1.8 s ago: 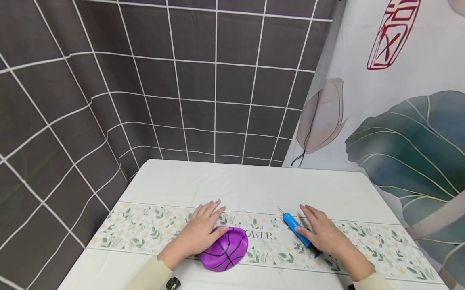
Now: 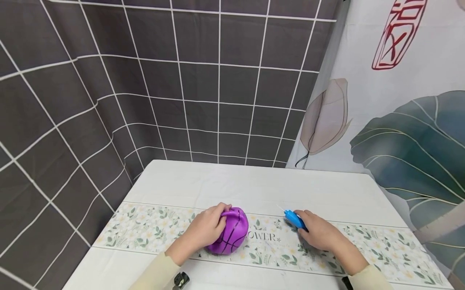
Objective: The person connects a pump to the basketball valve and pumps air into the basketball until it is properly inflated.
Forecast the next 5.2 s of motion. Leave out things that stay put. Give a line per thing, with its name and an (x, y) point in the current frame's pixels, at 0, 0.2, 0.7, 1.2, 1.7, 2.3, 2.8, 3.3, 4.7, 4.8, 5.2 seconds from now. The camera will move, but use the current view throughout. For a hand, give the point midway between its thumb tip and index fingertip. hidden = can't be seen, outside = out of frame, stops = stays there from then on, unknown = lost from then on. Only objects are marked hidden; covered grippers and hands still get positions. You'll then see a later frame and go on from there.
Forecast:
purple mini basketball: (228, 231) (231, 222) (232, 223) (233, 224) (231, 224) (233, 226) (233, 227) (230, 229) (224, 230) stops
blue hand air pump: (301, 226) (300, 223) (297, 220) (288, 213) (283, 211) (279, 209) (279, 209) (276, 210) (270, 215) stops
left hand: (231, 216) (231, 210) (237, 213) (241, 218) (238, 215) (241, 216) (243, 218) stops
right hand: (299, 222) (298, 221) (293, 218) (287, 213) (281, 212) (278, 211) (276, 212) (269, 213) (262, 218) stops

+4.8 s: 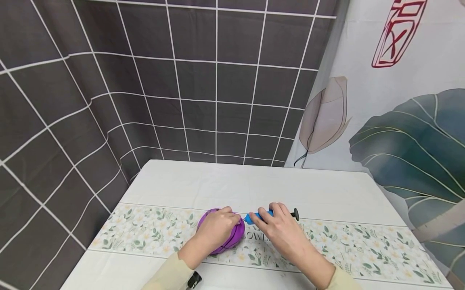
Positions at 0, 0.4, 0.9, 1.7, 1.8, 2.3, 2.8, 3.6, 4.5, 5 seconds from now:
purple mini basketball: (222, 231) (221, 231) (215, 228) (214, 223) stops
blue hand air pump: (269, 216) (267, 217) (262, 217) (257, 210) stops
left hand: (239, 220) (240, 222) (235, 219) (233, 212) (233, 211) (266, 211) (264, 213) stops
right hand: (261, 219) (260, 220) (256, 218) (276, 209) (277, 209) (278, 206) (283, 208) (307, 200) (282, 207) (311, 201)

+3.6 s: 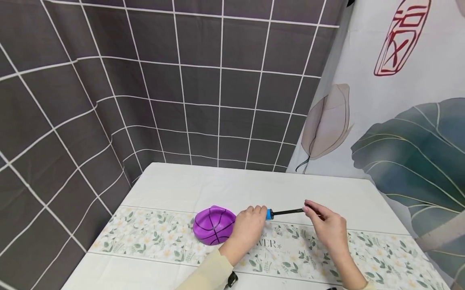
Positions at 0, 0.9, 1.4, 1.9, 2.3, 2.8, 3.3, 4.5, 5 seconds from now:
right hand: (309, 205) (284, 212) (314, 207) (300, 208) (283, 212) (307, 213) (311, 211) stops

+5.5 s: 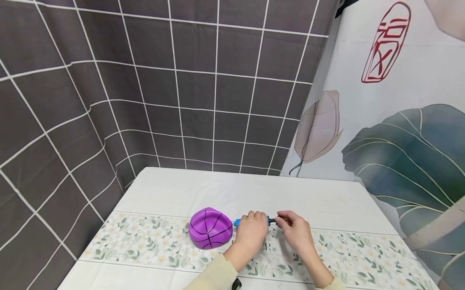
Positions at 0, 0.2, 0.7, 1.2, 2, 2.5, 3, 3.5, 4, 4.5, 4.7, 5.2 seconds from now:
right hand: (282, 217) (279, 217) (302, 214) (306, 213) (281, 218) (305, 214) (299, 215) (282, 220) (309, 214) (281, 218) (279, 219) (308, 214)

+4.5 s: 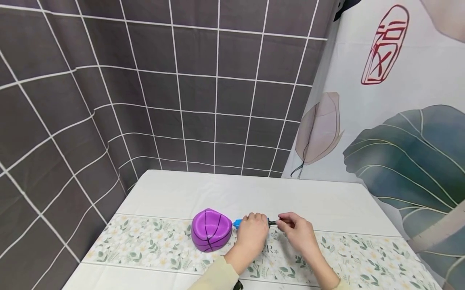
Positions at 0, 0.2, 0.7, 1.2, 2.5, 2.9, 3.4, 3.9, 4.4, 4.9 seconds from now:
right hand: (282, 220) (281, 220) (309, 215) (281, 220) (279, 221) (300, 219) (301, 220) (282, 222) (309, 217) (292, 221)

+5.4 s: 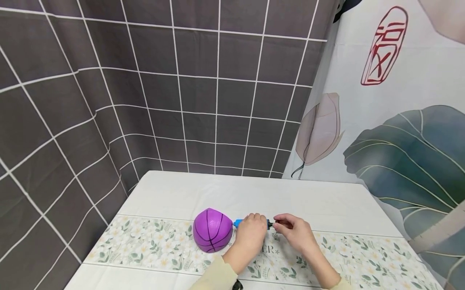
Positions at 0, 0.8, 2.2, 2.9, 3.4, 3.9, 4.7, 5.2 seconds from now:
right hand: (278, 223) (309, 219) (305, 219) (289, 220) (283, 220) (307, 217) (287, 219) (282, 222)

